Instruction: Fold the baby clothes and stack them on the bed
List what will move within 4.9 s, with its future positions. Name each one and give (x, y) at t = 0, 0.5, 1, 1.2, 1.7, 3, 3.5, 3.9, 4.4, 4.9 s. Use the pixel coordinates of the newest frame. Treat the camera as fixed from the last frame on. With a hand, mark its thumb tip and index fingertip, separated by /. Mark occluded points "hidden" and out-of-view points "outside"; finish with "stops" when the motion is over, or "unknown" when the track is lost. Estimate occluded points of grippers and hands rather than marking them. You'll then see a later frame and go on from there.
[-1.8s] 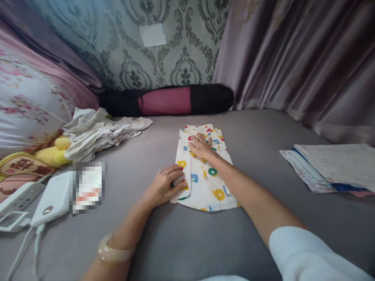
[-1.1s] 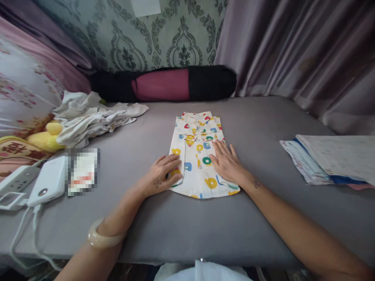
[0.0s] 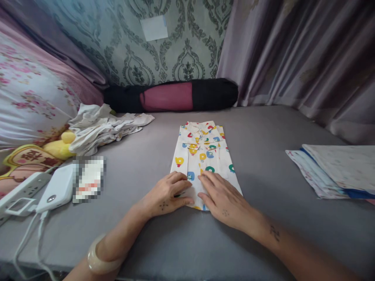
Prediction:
white baby shirt with colorful letter print: (204, 162) (204, 162) (204, 161) (205, 161) (203, 160) (203, 153) stops
left hand: (193, 202)/(193, 187) (191, 207)/(193, 197) (190, 193)/(192, 195) (192, 198)/(193, 193) (174, 191)/(186, 183) (171, 169)/(170, 162) (198, 177)/(198, 161) (197, 175)/(194, 161) stops
right hand: (202, 193)/(198, 181) (199, 201)/(200, 200) (207, 201)/(201, 197) (215, 194)/(206, 194) (234, 189)/(220, 182) (238, 168)/(240, 176) (200, 185)/(196, 165) (198, 186)/(195, 167) (201, 182)/(197, 165) (204, 181)/(199, 165)

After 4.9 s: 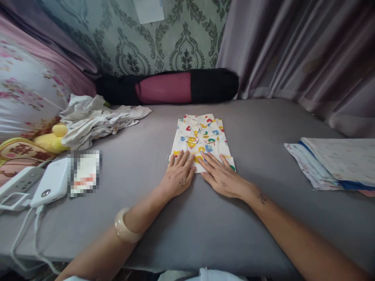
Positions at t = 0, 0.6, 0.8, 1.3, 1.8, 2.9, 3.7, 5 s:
white baby shirt with colorful letter print: (202, 145) (202, 145) (202, 145) (202, 145) (202, 146) (200, 143) (202, 173) (201, 150)
left hand: (194, 168)/(194, 155) (192, 167)/(190, 154) (190, 165)/(185, 151) (192, 167)/(189, 153) (198, 173)/(198, 167) (176, 166)/(187, 158) (163, 200)/(180, 193) (175, 138)/(176, 140)
right hand: (203, 174)/(198, 159) (211, 171)/(203, 157) (215, 168)/(209, 154) (211, 171)/(207, 156) (204, 181)/(198, 165) (231, 165)/(217, 152) (255, 202)/(228, 186) (223, 138)/(224, 140)

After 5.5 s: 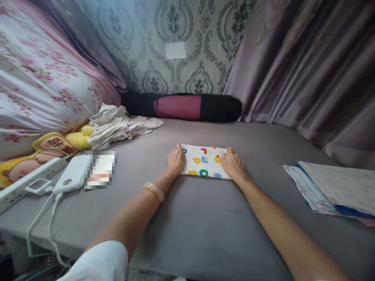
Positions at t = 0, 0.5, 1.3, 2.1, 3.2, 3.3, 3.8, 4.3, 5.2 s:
left hand: (182, 150)/(182, 150) (193, 151)/(192, 147) (200, 154)/(198, 148) (196, 153)/(191, 146) (187, 150)/(185, 148) (180, 144)/(182, 146) (159, 142)/(163, 143) (157, 141)/(160, 141) (157, 141)/(160, 140)
right hand: (227, 155)/(226, 154) (213, 152)/(211, 146) (204, 157)/(203, 149) (208, 155)/(212, 148) (216, 154)/(221, 149) (212, 153)/(216, 148) (195, 157)/(200, 149) (188, 155)/(193, 147) (181, 155)/(186, 147)

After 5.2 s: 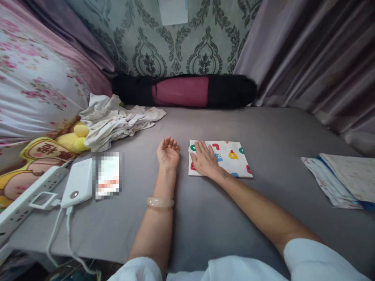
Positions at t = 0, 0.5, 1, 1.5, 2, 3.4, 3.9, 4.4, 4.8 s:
left hand: (165, 140)/(169, 139) (165, 139)/(169, 139) (166, 139)/(169, 139) (182, 139)/(184, 141) (194, 148)/(194, 145) (198, 154)/(201, 148) stops
right hand: (192, 153)/(196, 143) (187, 150)/(189, 141) (183, 163)/(185, 150) (195, 154)/(198, 143) (199, 153)/(201, 144) (215, 150)/(220, 142) (219, 150)/(223, 143) (223, 151)/(227, 143) (223, 156)/(226, 147)

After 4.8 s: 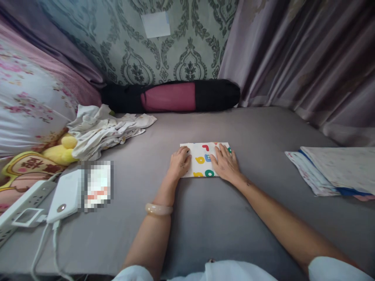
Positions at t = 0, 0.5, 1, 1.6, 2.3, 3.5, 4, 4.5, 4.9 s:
white baby shirt with colorful letter print: (207, 160) (207, 160) (207, 160) (207, 160) (207, 160) (208, 160) (208, 160) (211, 161) (216, 134)
left hand: (189, 156)/(191, 151) (189, 156)/(191, 151) (189, 156)/(191, 151) (189, 153)/(191, 150) (185, 154)/(185, 148) (190, 148)/(188, 144) (189, 148)/(192, 145) (191, 149)/(191, 147) (189, 128)/(192, 124)
right hand: (212, 156)/(216, 147) (207, 159)/(210, 150) (197, 165)/(200, 153) (191, 166)/(193, 153) (211, 155)/(212, 146) (217, 144)/(215, 143) (220, 144)/(214, 141) (226, 143)/(222, 144) (240, 126)/(232, 124)

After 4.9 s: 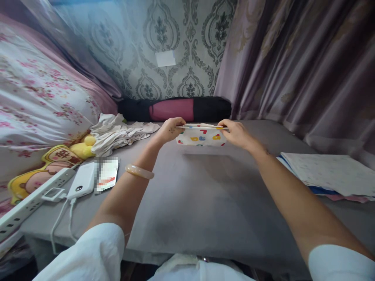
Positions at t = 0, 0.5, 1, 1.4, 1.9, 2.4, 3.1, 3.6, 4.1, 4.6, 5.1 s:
white baby shirt with colorful letter print: (201, 135) (200, 153) (200, 161) stops
left hand: (183, 131)/(185, 128) (180, 157)/(186, 156) (176, 174)/(186, 172) (189, 159)/(192, 156) (198, 157)/(196, 151) (197, 156)/(197, 150) (195, 154)/(192, 148) (194, 155)/(189, 149) (193, 154)/(186, 149) (191, 155)/(185, 150) (189, 154)/(182, 150)
right hand: (222, 131)/(216, 129) (221, 158)/(213, 158) (222, 175)/(214, 175) (211, 161)/(205, 156) (200, 158)/(201, 151) (200, 157)/(199, 149) (201, 156)/(203, 148) (201, 156)/(204, 149) (203, 156)/(207, 149) (207, 156)/(212, 149) (213, 155)/(218, 150)

